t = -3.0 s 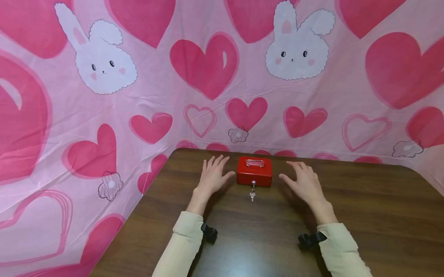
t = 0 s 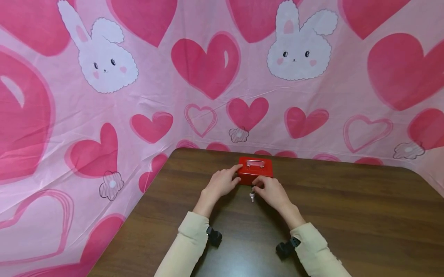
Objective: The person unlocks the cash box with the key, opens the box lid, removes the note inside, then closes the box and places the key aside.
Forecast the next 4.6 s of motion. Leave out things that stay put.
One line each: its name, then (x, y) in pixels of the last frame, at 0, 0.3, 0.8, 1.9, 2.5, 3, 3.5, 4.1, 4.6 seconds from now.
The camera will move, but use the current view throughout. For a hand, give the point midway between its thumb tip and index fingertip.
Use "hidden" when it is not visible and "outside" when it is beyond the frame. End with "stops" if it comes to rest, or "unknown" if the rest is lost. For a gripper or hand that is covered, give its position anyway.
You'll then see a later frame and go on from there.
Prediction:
right hand: (253, 188) (253, 188) (256, 189) (261, 183) (272, 175) (276, 173) (275, 177) stops

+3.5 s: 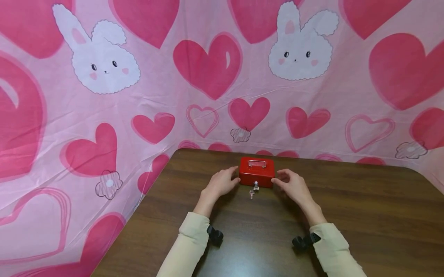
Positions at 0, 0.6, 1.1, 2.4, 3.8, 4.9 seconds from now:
left hand: (240, 174) (241, 176) (241, 177) (241, 172) (240, 159) (242, 160)
right hand: (276, 177) (275, 180) (274, 180) (274, 177) (276, 162) (276, 158)

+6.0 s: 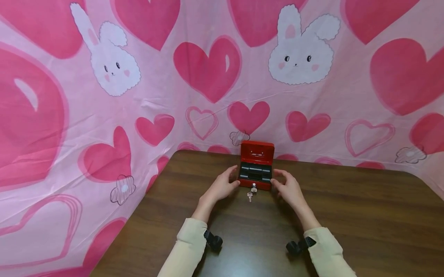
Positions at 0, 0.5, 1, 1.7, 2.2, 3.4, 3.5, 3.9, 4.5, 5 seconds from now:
black plastic coin tray: (255, 172) (255, 172) (255, 173) (255, 173) (256, 173) (261, 169) (262, 169) (269, 167) (281, 168) (288, 168)
right hand: (274, 176) (272, 178) (270, 180) (269, 181) (270, 180) (277, 175) (278, 175) (287, 172) (300, 172) (309, 172)

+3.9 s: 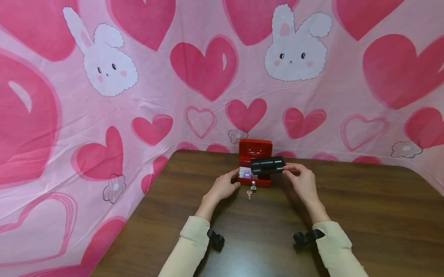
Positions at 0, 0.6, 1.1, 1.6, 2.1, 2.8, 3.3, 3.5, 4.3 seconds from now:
black plastic coin tray: (268, 165) (279, 166) (285, 165) (287, 169) (286, 172) (280, 172) stops
right hand: (286, 170) (298, 169) (308, 169) (307, 173) (305, 179) (304, 178) (301, 174) (298, 173) (283, 173)

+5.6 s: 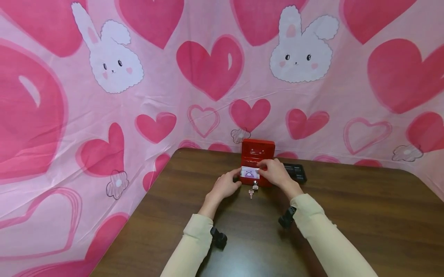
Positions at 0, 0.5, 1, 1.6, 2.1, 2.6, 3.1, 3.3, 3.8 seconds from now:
purple paper note: (250, 172) (250, 172) (250, 172) (251, 171) (255, 166) (261, 166) (272, 170) (274, 173) (279, 178)
right hand: (258, 169) (256, 173) (257, 173) (256, 170) (263, 163) (271, 163) (282, 164) (284, 167) (288, 171)

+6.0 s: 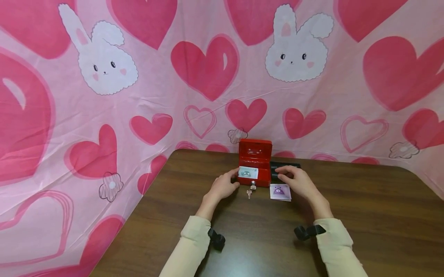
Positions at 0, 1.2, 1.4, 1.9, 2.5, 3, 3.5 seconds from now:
right hand: (279, 174) (260, 174) (259, 174) (256, 176) (251, 174) (251, 173) (253, 168)

